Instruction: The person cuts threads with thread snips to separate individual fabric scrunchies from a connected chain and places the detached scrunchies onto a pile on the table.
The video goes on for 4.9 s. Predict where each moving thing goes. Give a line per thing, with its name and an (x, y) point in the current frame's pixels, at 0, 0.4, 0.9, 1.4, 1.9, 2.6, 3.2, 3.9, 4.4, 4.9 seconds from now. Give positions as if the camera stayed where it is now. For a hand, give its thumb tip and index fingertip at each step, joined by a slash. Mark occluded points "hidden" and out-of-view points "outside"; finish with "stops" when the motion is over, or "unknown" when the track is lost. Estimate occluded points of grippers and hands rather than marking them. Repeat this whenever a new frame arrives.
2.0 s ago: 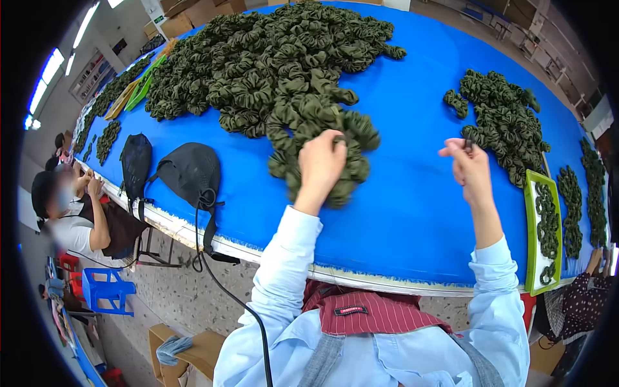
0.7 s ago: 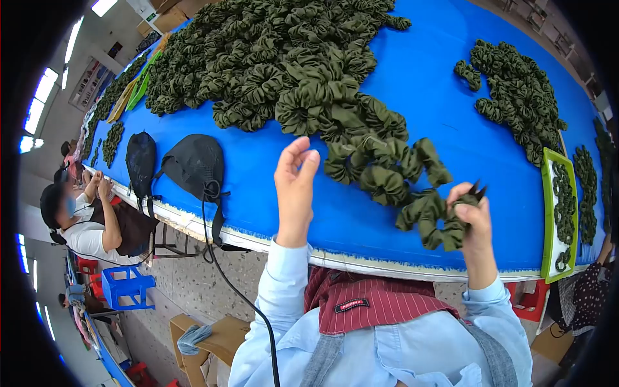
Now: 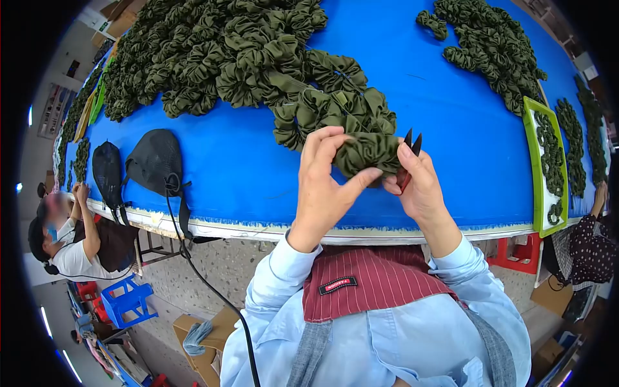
red-handled thread snips: (409, 158) (408, 148) (404, 150) (408, 157) (365, 186) (382, 186) (347, 208) (334, 209) (334, 209) (340, 205)
olive green fabric scrunchie: (368, 155) (312, 175) (319, 167) (312, 176) (321, 209) (315, 198) (312, 209) (321, 224) (318, 221) (315, 218)
olive green fabric scrunchie: (363, 172) (355, 174) (355, 174) (355, 174) (355, 174) (360, 173) (348, 183) stops
left hand: (364, 167)/(348, 140) (302, 191)/(302, 169) (304, 187)/(283, 160) (315, 179)/(310, 154) (313, 190)/(312, 174) (308, 201)/(305, 188) (313, 208)/(307, 198) (316, 212)/(317, 205) unknown
right hand: (400, 147)/(382, 148) (400, 135)/(385, 135) (388, 145)/(375, 134) (383, 157)/(377, 145) (353, 197)/(348, 178) (375, 190)/(374, 168) (339, 214)/(339, 199) (334, 217)/(335, 202) (338, 216)/(336, 202) (339, 214)/(339, 203)

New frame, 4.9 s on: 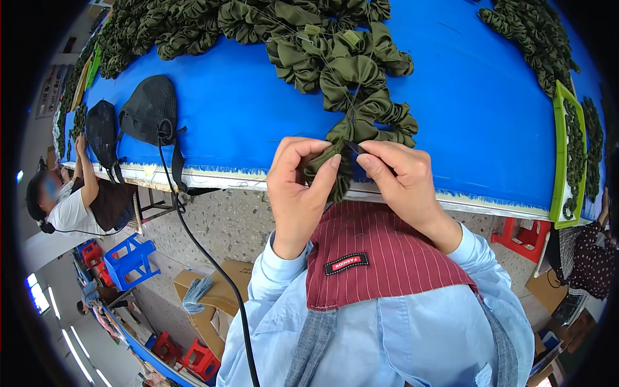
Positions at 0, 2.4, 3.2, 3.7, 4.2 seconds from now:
olive green fabric scrunchie: (330, 166) (323, 151) hidden hidden (319, 149)

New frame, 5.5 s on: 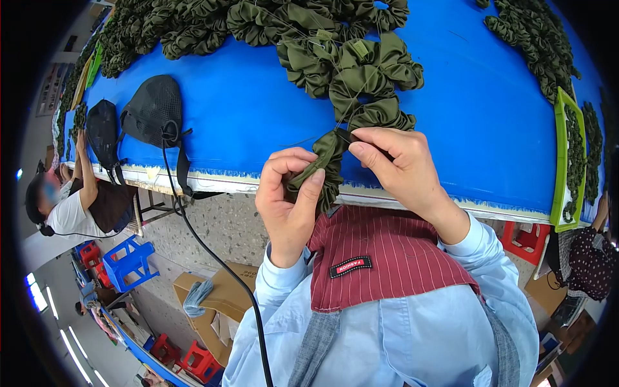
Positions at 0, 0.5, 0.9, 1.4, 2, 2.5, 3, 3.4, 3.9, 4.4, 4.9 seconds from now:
red-handled thread snips: (356, 139) (357, 141) (365, 138) (420, 143) (426, 137) (428, 136) (392, 142) (386, 138) (387, 136) (402, 142) (396, 188)
olive green fabric scrunchie: (321, 169) (316, 171) (319, 170) (363, 150) (372, 138) (370, 181) (359, 172) (360, 175) (361, 174) (359, 187) (359, 167)
left hand: (321, 177)/(307, 166) (319, 179)/(305, 170) (317, 181)/(303, 171) (325, 146)/(325, 125) (342, 156)/(343, 118) (360, 156)/(367, 141) (348, 147)/(349, 129) (356, 149)/(357, 131) (359, 146)/(359, 129) (358, 163)/(356, 146) (344, 161)/(349, 153)
right hand: (356, 149)/(356, 136) (362, 149)/(359, 139) (373, 146)/(365, 130) (384, 156)/(382, 138) (402, 147)/(395, 130) (399, 144)/(391, 132) (385, 160)/(389, 125) (382, 153)/(387, 124) (386, 146)/(391, 121) (386, 161)/(373, 137) (377, 171)/(378, 165)

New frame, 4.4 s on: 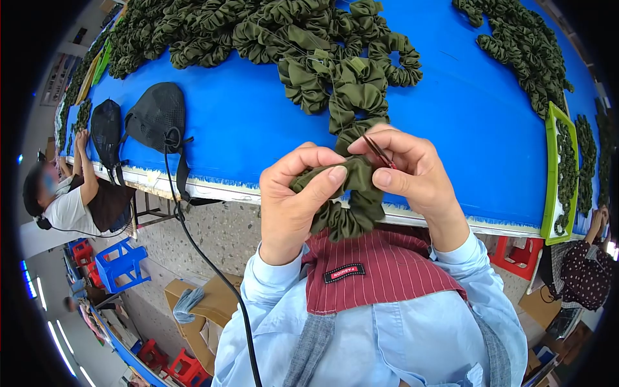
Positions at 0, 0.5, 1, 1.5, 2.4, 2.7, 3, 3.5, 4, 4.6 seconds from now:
red-handled thread snips: (383, 157) (377, 199) (350, 218) (371, 184) (388, 170) (382, 179) (381, 179) (405, 159) (380, 182) (428, 146)
olive green fabric scrunchie: (342, 196) (344, 179) (341, 174) (340, 178) (345, 154) (344, 156) (341, 166) (328, 167) (332, 162) (325, 164)
left hand: (343, 175)/(341, 160) (331, 173)/(335, 166) (338, 180)/(339, 171) (336, 176)/(330, 157) (335, 184)/(325, 147) (335, 189)/(321, 150) (325, 174)/(303, 141) (330, 170)/(315, 156) (333, 178)/(332, 169) (327, 175)/(325, 165)
right hand: (368, 174)/(357, 152) (361, 183)/(360, 177) (349, 195)/(345, 192) (359, 183)/(362, 166) (371, 174)/(370, 150) (360, 181)/(358, 161) (358, 185)/(356, 166) (372, 167)/(375, 147) (359, 181)/(355, 164) (384, 162)/(381, 154)

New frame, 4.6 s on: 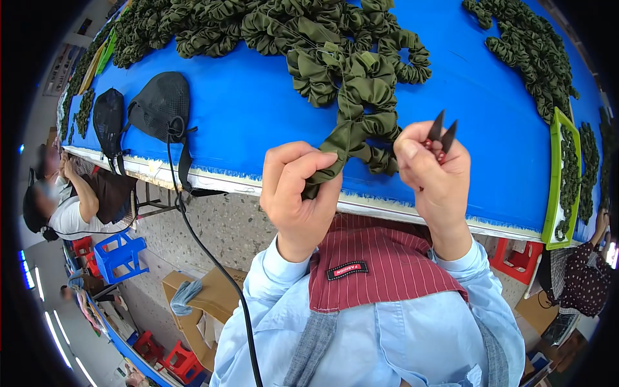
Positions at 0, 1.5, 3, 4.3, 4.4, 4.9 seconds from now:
red-handled thread snips: (438, 142) (410, 153) (459, 168) (401, 181) (400, 184) (356, 210)
olive green fabric scrunchie: (334, 157) (364, 138) (398, 188) hidden hidden hidden
olive green fabric scrunchie: (373, 141) (373, 141) (373, 141) (351, 204) (346, 198) (333, 166)
chain of olive green scrunchies: (342, 77) (342, 77) (342, 77) (321, 97) (319, 96) (314, 95)
left hand: (335, 168)/(334, 157) (324, 159)/(339, 131) (362, 199)/(359, 170) (332, 191)/(339, 162) (336, 184)/(339, 156) (335, 179)/(325, 155)
right hand: (394, 157)/(391, 148) (360, 173)/(365, 142) (437, 174)/(435, 162) (371, 199)/(370, 188) (369, 203)/(370, 193) (341, 204)/(335, 194)

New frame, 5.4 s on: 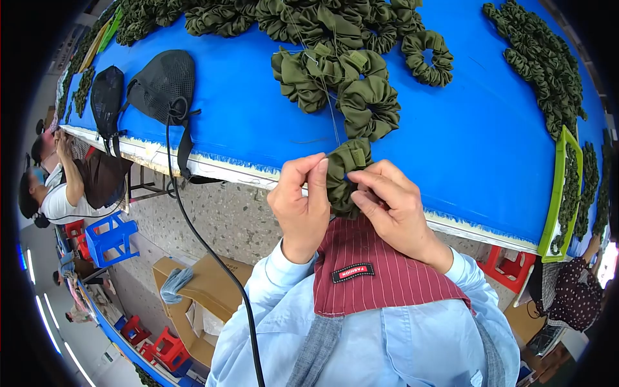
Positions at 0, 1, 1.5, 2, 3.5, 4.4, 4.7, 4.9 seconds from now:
red-handled thread snips: (377, 199) (348, 178) (380, 182) (354, 203) (343, 154) (417, 176) (448, 191) (497, 173)
olive green fabric scrunchie: (347, 175) (350, 168) (358, 169) (324, 192) (303, 179) (356, 186) (364, 209) (375, 202)
left hand: (325, 170)/(320, 163) (320, 173)/(317, 172) (303, 172)/(304, 171) (323, 194)/(307, 167) (312, 184)/(313, 170) (337, 191)/(351, 172) (280, 183)/(296, 156) (346, 189)/(358, 157)
right hand: (356, 198)/(352, 181) (363, 187)/(359, 166) (359, 192)/(367, 174) (341, 209)/(341, 196) (353, 157)/(347, 151) (374, 201)/(386, 175) (412, 207)/(415, 178) (378, 218)/(376, 190)

